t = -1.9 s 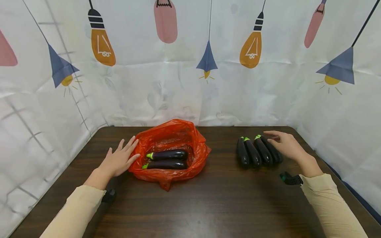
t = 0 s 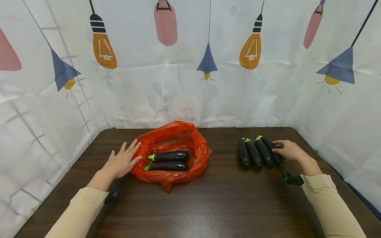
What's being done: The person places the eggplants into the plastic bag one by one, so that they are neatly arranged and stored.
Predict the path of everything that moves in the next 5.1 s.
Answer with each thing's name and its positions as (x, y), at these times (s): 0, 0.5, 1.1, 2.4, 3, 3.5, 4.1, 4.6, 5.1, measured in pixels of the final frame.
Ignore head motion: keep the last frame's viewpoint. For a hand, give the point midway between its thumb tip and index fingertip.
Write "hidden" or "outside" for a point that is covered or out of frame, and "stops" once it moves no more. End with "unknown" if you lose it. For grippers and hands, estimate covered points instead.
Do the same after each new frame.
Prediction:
slender dark purple eggplant: (273, 149) (272, 146) (271, 140) (247, 131) (233, 131) (223, 132) (210, 130) (202, 132) (191, 132)
right hand: (270, 148) (270, 145) (269, 138) (244, 129) (230, 129) (220, 131) (206, 130) (198, 132) (189, 133)

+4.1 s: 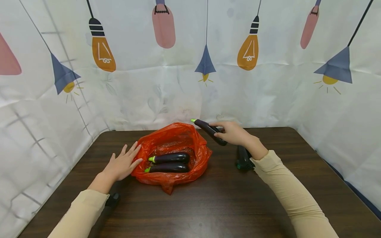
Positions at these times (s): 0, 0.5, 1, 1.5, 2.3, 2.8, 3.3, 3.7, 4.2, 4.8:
slender dark purple eggplant: (210, 131) (201, 133) (191, 133) (179, 134) (171, 140) (169, 144) (168, 146) (168, 149) (168, 151) (169, 152)
right hand: (206, 130) (197, 133) (189, 134) (179, 135) (171, 140) (168, 144) (166, 145) (165, 148) (164, 150) (165, 151)

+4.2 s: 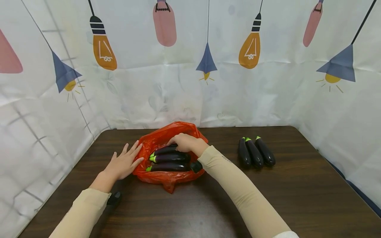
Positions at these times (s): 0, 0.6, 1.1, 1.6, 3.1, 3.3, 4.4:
right hand: (165, 148) (166, 150) (165, 149) (167, 144) (191, 137) (198, 134) (234, 134)

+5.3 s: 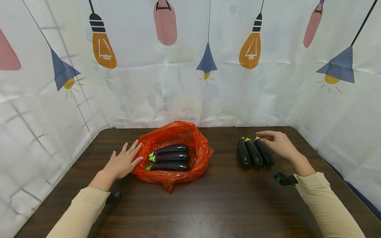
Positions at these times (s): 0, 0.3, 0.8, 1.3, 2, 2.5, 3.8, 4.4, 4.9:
dark purple eggplant with green cap: (265, 152) (265, 152) (265, 152) (264, 151) (265, 151) (267, 148) (246, 139) (232, 139) (222, 136)
right hand: (254, 138) (259, 140) (263, 146) (260, 149) (262, 149) (264, 146) (243, 138) (229, 138) (218, 136)

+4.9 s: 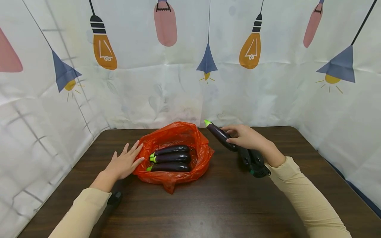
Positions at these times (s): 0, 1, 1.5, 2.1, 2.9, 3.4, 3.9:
dark purple eggplant with green cap: (222, 136) (197, 136) (185, 137) (176, 136) (169, 138) stops
right hand: (219, 136) (195, 138) (184, 139) (175, 137) (169, 137) stops

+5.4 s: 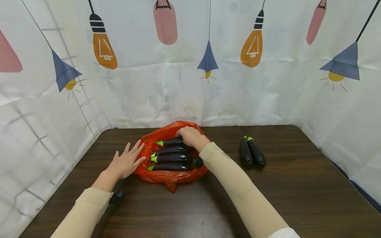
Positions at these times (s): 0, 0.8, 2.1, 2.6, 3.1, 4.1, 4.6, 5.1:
right hand: (173, 138) (173, 140) (178, 135) (189, 135) (211, 135) (243, 140) (250, 145) (251, 149)

